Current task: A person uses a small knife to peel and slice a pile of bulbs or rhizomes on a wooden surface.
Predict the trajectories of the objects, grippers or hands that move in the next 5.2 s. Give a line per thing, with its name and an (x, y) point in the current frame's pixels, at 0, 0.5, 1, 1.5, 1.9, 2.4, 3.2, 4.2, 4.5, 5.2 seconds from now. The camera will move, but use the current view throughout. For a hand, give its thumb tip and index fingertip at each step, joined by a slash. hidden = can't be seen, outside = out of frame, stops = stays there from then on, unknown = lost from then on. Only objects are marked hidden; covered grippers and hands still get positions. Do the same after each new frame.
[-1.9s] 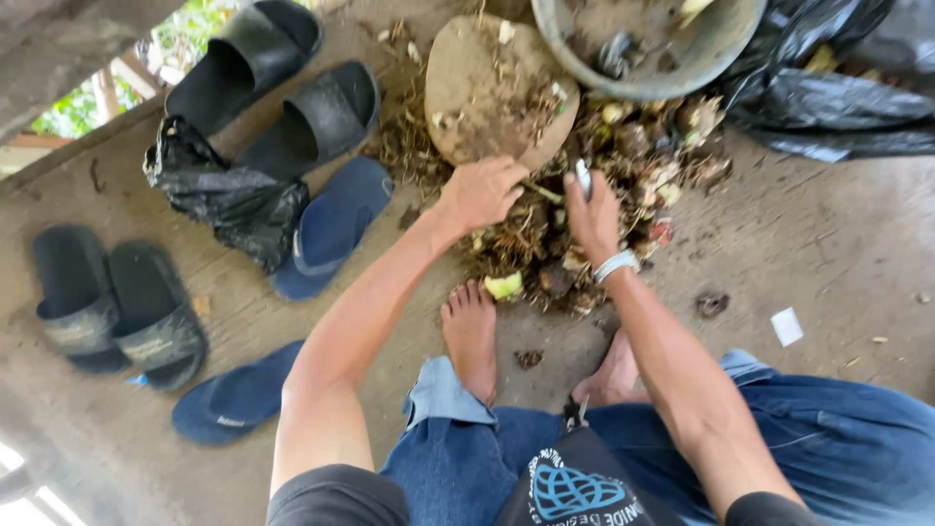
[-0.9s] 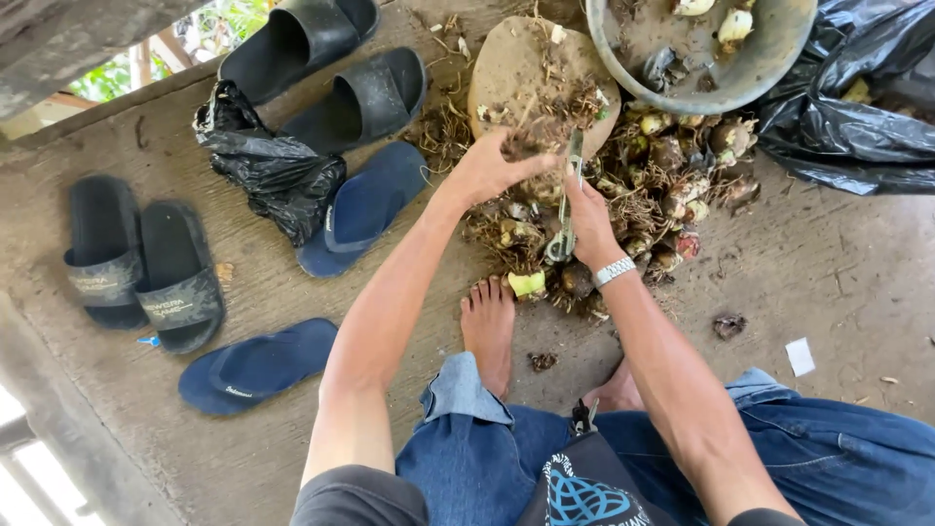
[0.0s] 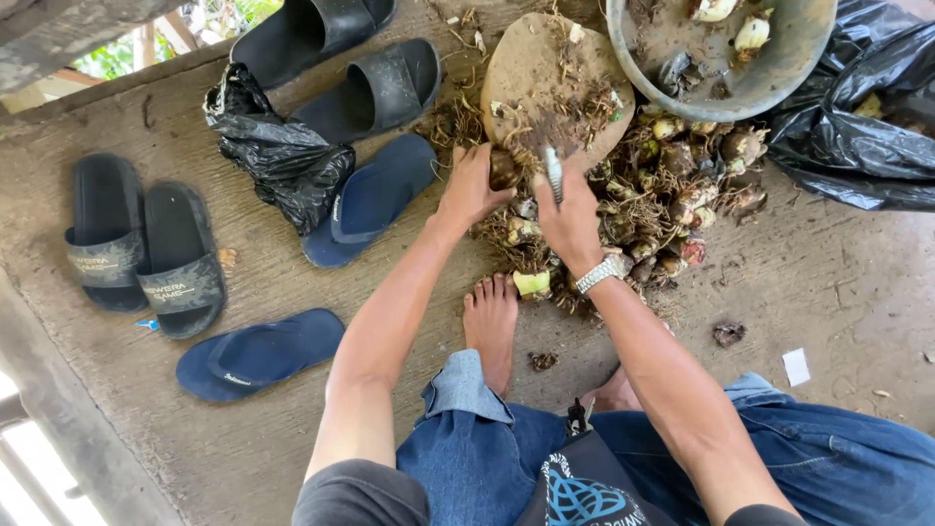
utility knife: (554, 169) (540, 175) (538, 163) (537, 148) (547, 151) (552, 157) (567, 146) (570, 144) (575, 137) (574, 173)
bulb with red tip: (504, 169) (504, 169) (503, 169) (502, 167) (503, 183) (507, 190) (524, 184) (528, 187) (523, 182) (534, 190)
left hand: (519, 196)/(492, 146) (522, 193)/(493, 162) (510, 181)/(495, 160) (500, 156)/(495, 156) (491, 154)/(486, 164) (514, 174)/(501, 162) (527, 163)/(514, 154) (526, 165)/(515, 159) (514, 147)/(517, 158) (526, 161)/(527, 149)
right hand: (545, 172)/(547, 180) (536, 184)/(550, 185) (512, 167)/(535, 161) (522, 161)/(528, 181) (527, 167)/(534, 186) (529, 175)/(538, 189) (544, 157)/(548, 161) (531, 167)/(544, 166) (536, 167)/(554, 167) (543, 167)/(548, 172)

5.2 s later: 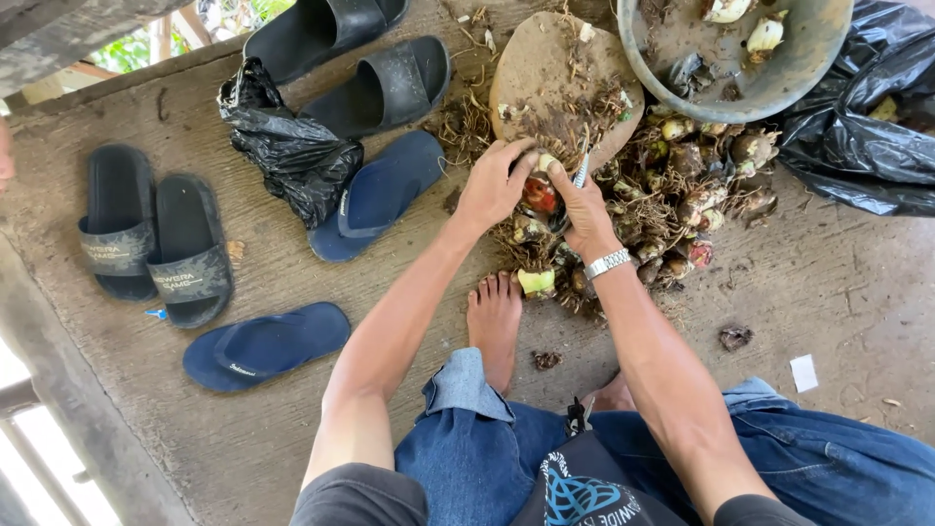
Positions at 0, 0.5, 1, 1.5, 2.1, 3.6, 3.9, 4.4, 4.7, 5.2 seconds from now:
utility knife: (581, 169) (586, 150) (590, 143) (598, 127) (598, 154) (538, 182) (538, 183) (538, 185) (537, 188) (542, 196)
bulb with red tip: (542, 186) (547, 188) (553, 187) (570, 176) (558, 188) (503, 164) (507, 166) (506, 169) stops
left hand: (534, 156)/(535, 145) (531, 169)/(533, 152) (539, 168)/(540, 148) (526, 125)/(539, 125) (556, 77)/(508, 4) (517, 194)/(499, 172) (520, 193)/(497, 173) (518, 195)/(496, 174) stops
right hand: (551, 163)/(556, 169) (534, 180)/(564, 166) (544, 189)/(564, 149) (578, 187)/(569, 141) (562, 186)/(567, 171) (533, 189)/(547, 196) (532, 187)/(549, 196) (528, 190)/(547, 198) (532, 195)/(551, 198) (536, 205)/(558, 208)

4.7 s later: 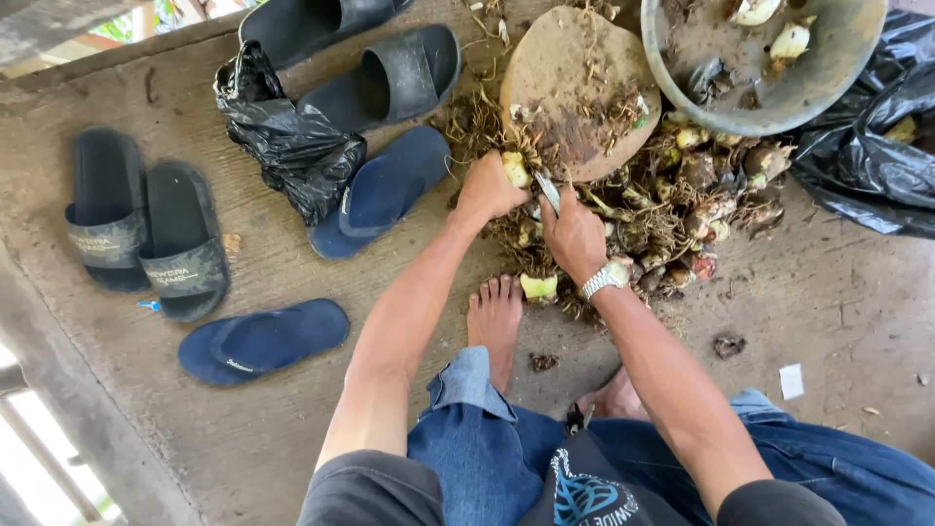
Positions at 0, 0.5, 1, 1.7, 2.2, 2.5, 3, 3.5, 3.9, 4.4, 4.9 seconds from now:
utility knife: (548, 190) (552, 199) (550, 200) (551, 195) (556, 191) (579, 188) (554, 191) (552, 190) (550, 189) (562, 198) (556, 192)
left hand: (523, 198)/(505, 172) (527, 201)/(505, 177) (524, 196)/(500, 171) (515, 194)/(500, 170) (504, 194)/(500, 168) (517, 197)/(498, 155) (516, 194)/(499, 161) (505, 185)/(499, 163) (507, 182)/(498, 163) (519, 203)/(494, 168) (501, 168)/(492, 160)
right hand: (542, 198)/(561, 201) (546, 208)/(567, 211) (543, 205)/(556, 215) (545, 207)/(564, 218) (551, 198)/(558, 223) (576, 185)/(568, 208) (550, 193)/(567, 209) (546, 196)/(564, 207) (538, 197)/(560, 202) (554, 206)/(569, 220) (549, 197)/(567, 213)

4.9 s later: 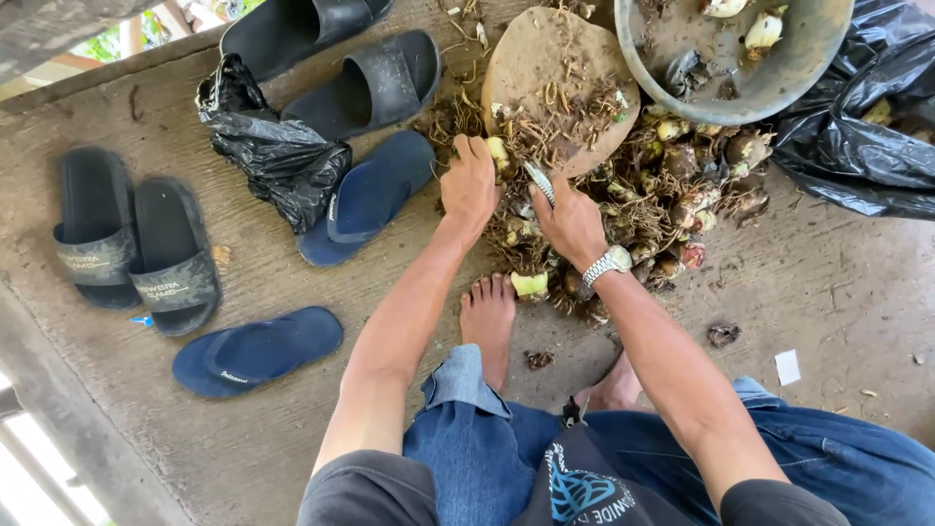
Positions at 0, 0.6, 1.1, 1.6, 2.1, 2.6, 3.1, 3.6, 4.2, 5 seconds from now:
utility knife: (539, 181) (530, 165) (536, 191) (532, 181) (542, 189) (542, 186) (551, 196) (622, 164) (666, 239) (607, 140)
bulb with red tip: (498, 156) (499, 162) (494, 162) (496, 169) (500, 172) (500, 170) (499, 172) (578, 180) (677, 176) (544, 130)
left hand: (483, 161)/(474, 153) (481, 162)/(476, 158) (507, 192)/(483, 147) (524, 186)/(488, 162) (521, 191)/(489, 166) (520, 193)/(490, 163) (525, 205)/(500, 166) (592, 183)/(577, 162) (625, 149)/(609, 83) (555, 159)/(532, 114)
right hand: (532, 187)/(551, 201) (526, 173)/(546, 169) (535, 194)/(531, 209) (530, 181)/(541, 190) (538, 195)/(556, 205) (539, 187)/(555, 203) (546, 201)/(556, 217) (587, 164)/(599, 182) (733, 153)/(666, 168) (604, 146)/(587, 171)

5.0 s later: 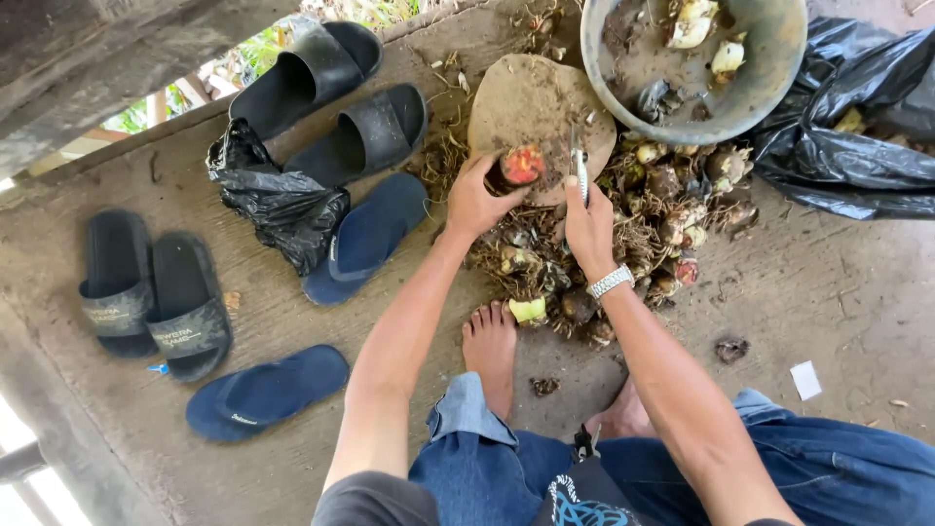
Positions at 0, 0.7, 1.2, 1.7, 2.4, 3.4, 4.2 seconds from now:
utility knife: (580, 171) (546, 190) (543, 193) (538, 188) (541, 201) (535, 194) (535, 188)
bulb with red tip: (520, 167) (521, 151) (514, 154) (512, 150) (516, 153) (517, 150) (514, 146)
left hand: (533, 192)/(508, 153) (520, 173)/(500, 142) (514, 171)/(497, 141) (513, 157)/(497, 141) (507, 163)/(499, 136) (510, 173)/(509, 136) (506, 154)/(506, 133)
right hand: (577, 176)/(565, 201) (543, 202)/(551, 213) (538, 204)/(549, 211) (534, 201)/(547, 207) (535, 213)/(553, 224) (531, 202)/(552, 210) (529, 194)/(546, 208)

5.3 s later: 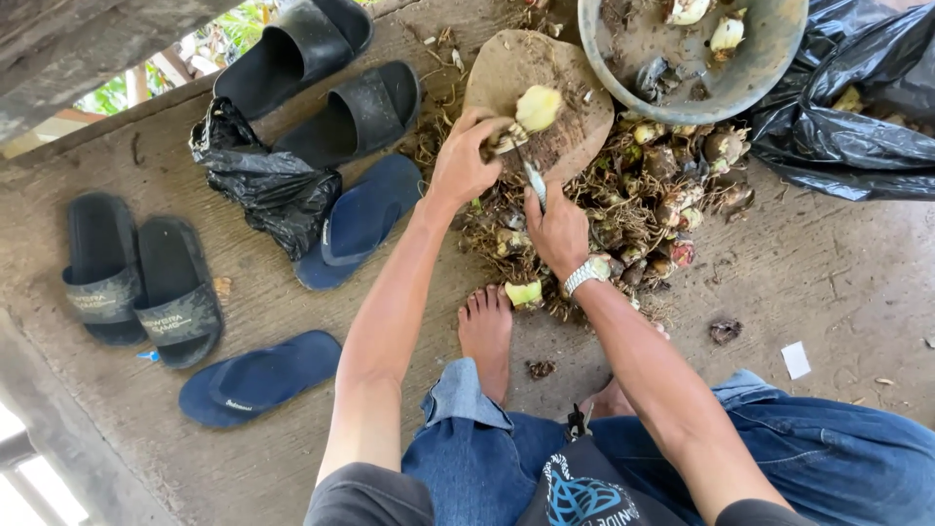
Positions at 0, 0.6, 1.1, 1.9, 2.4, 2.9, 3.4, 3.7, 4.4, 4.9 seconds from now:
utility knife: (533, 180) (538, 173) (535, 175) (531, 185) (535, 177) (532, 185) (557, 210) (584, 206) (557, 182) (555, 180)
bulb with red tip: (538, 108) (568, 109) (568, 109) (568, 109) (568, 109) (568, 109) (568, 109) (588, 115) (537, 141) (541, 142)
pale bulb base piece: (500, 142) (511, 144) (511, 144) (515, 150) (516, 148) (502, 147) (506, 121) (508, 108) (516, 105) (516, 105)
left hand: (491, 158)/(511, 125) (511, 160)/(505, 142) (508, 160)/(505, 145) (523, 169)/(511, 140) (513, 170)/(508, 142) (506, 153)/(506, 131) (564, 118)/(541, 85) (576, 130)/(573, 98) (527, 158)/(527, 130) (528, 158)/(527, 139)
right hand: (527, 186)/(541, 201) (531, 180)/(542, 197) (527, 182)/(543, 193) (525, 194)/(542, 203) (534, 186)/(544, 206) (530, 192)/(541, 210) (553, 216)/(553, 237) (577, 211)/(568, 226) (550, 188)/(558, 201) (546, 184)/(558, 197)

